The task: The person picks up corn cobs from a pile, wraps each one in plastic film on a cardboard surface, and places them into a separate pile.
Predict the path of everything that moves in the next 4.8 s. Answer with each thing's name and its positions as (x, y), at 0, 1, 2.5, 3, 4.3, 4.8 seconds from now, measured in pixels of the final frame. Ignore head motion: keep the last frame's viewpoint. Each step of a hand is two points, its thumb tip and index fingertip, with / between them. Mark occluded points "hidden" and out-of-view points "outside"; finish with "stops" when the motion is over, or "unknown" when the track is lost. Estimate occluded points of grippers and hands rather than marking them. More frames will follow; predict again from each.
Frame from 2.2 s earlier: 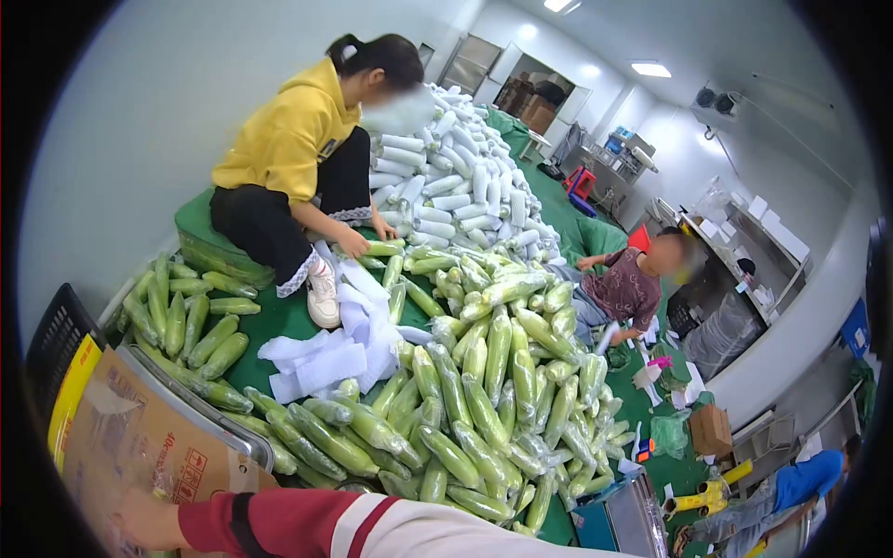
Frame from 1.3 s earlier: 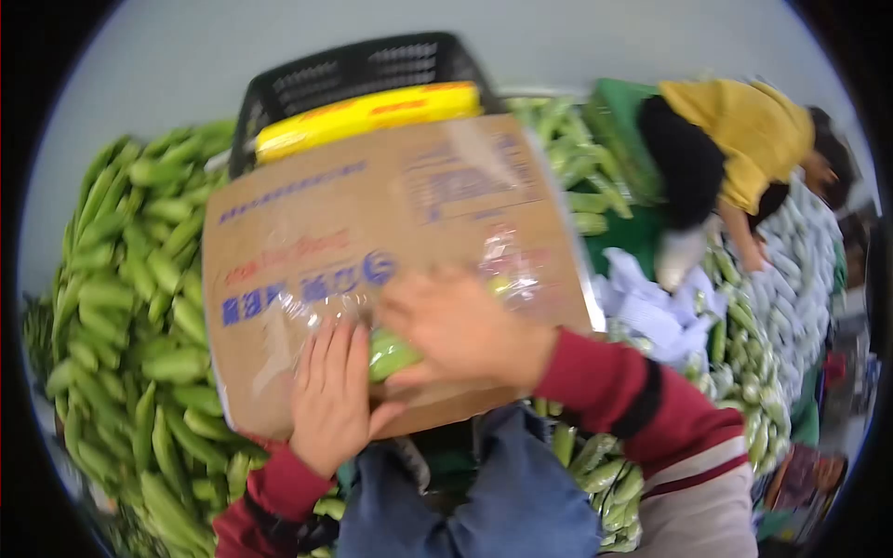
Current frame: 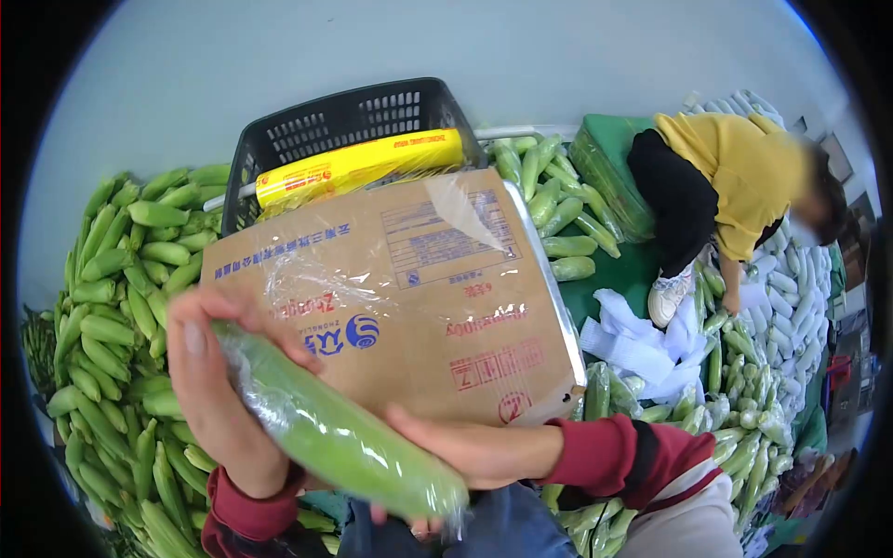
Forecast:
green corn cob: (342, 425) (597, 303) hidden hidden (587, 313) (587, 313)
green corn cob: hidden hidden (204, 550) (221, 550) (331, 424) (286, 353)
clear plastic film sheet: (356, 265) (356, 265) (370, 375) (385, 350) (364, 289) (364, 257)
left hand: (210, 341)/(234, 307) (337, 401)/(334, 364) (305, 521)/(298, 514) (231, 547)/(240, 550) (339, 362)/(336, 354) (338, 303)/(319, 244)
right hand: (393, 417)/(357, 457) (594, 295)/(599, 293) (535, 409)/(536, 398) (524, 417)/(522, 415) (398, 359)/(413, 348) (362, 373)/(346, 321)

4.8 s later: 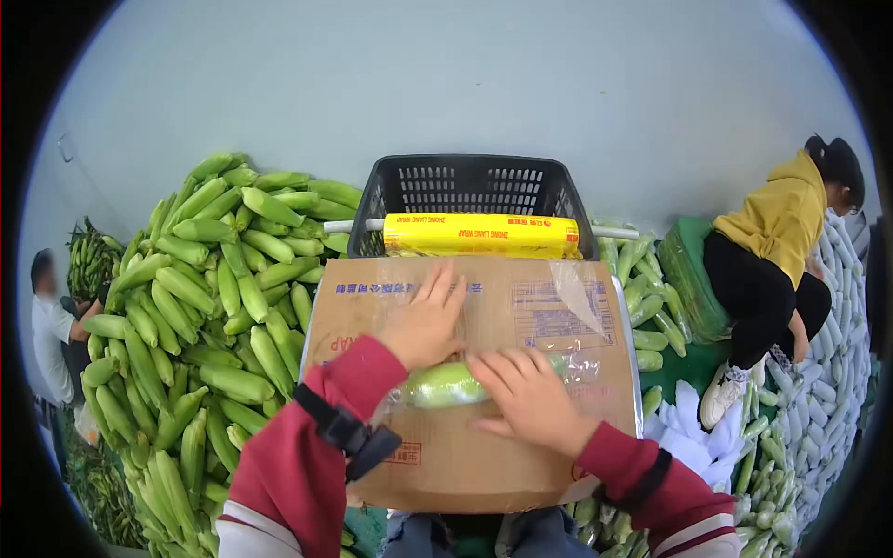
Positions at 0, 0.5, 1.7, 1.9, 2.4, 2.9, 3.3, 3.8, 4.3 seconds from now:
green corn cob: (467, 381) (497, 537) (727, 373) (723, 362) hidden hidden hidden hidden hidden
green corn cob: hidden hidden hidden hidden hidden hidden hidden (242, 455) (504, 424)
clear plastic film sheet: (481, 314) (494, 328) (482, 314) (482, 314) (482, 314) (456, 380) (471, 390) (463, 396) (475, 353)
left hand: (464, 348)/(459, 294) (452, 339)/(459, 297) (546, 476)/(536, 394) (568, 473)/(590, 401) (407, 413)/(412, 372) (314, 419)/(320, 413) (329, 468)/(303, 462) (245, 482)/(258, 450) (490, 467)/(517, 430)
right hand: (477, 412)/(481, 366) (518, 551)/(518, 512) (724, 346)/(690, 314) (632, 399)/(646, 361) (641, 377)/(649, 355) (616, 409)/(616, 401) (586, 460)/(586, 462) (575, 463)/(578, 460) (533, 439)/(537, 410)

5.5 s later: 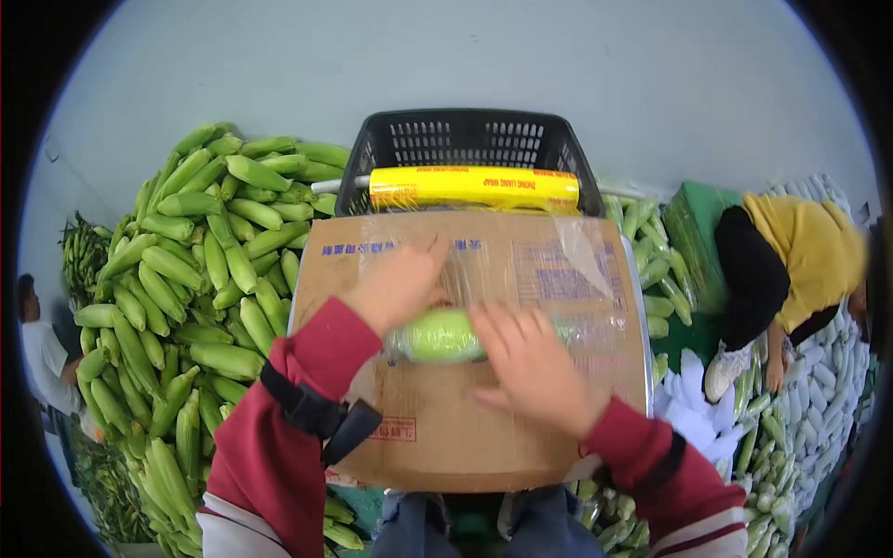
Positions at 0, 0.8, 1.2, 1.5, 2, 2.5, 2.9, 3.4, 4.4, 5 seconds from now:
green corn cob: (460, 336) (549, 458) (505, 412) (599, 379) (689, 345) (645, 306) hidden hidden hidden hidden
green corn cob: hidden hidden hidden hidden hidden hidden hidden hidden (510, 429) (466, 396)
clear plastic film sheet: (481, 272) (486, 284) (486, 284) (486, 284) (486, 284) (486, 284) (471, 280) (459, 366) (472, 350) (462, 313)
left hand: (447, 291)/(439, 250) (542, 438)/(539, 395) (429, 350)/(435, 326) (553, 480)/(542, 373) (563, 455)/(586, 382) (392, 409)/(391, 357) (368, 305)/(366, 293) (296, 496)/(278, 488) (501, 460)/(532, 418) (403, 407)/(404, 391)
right hand: (480, 380)/(483, 325) (562, 435)/(514, 481) (556, 422)/(535, 404) (675, 300)/(648, 298) (684, 357)/(697, 320) (647, 315)/(656, 294) (581, 347)/(579, 330) (612, 455)/(611, 450) (596, 474)/(599, 462) (519, 378)/(530, 364)

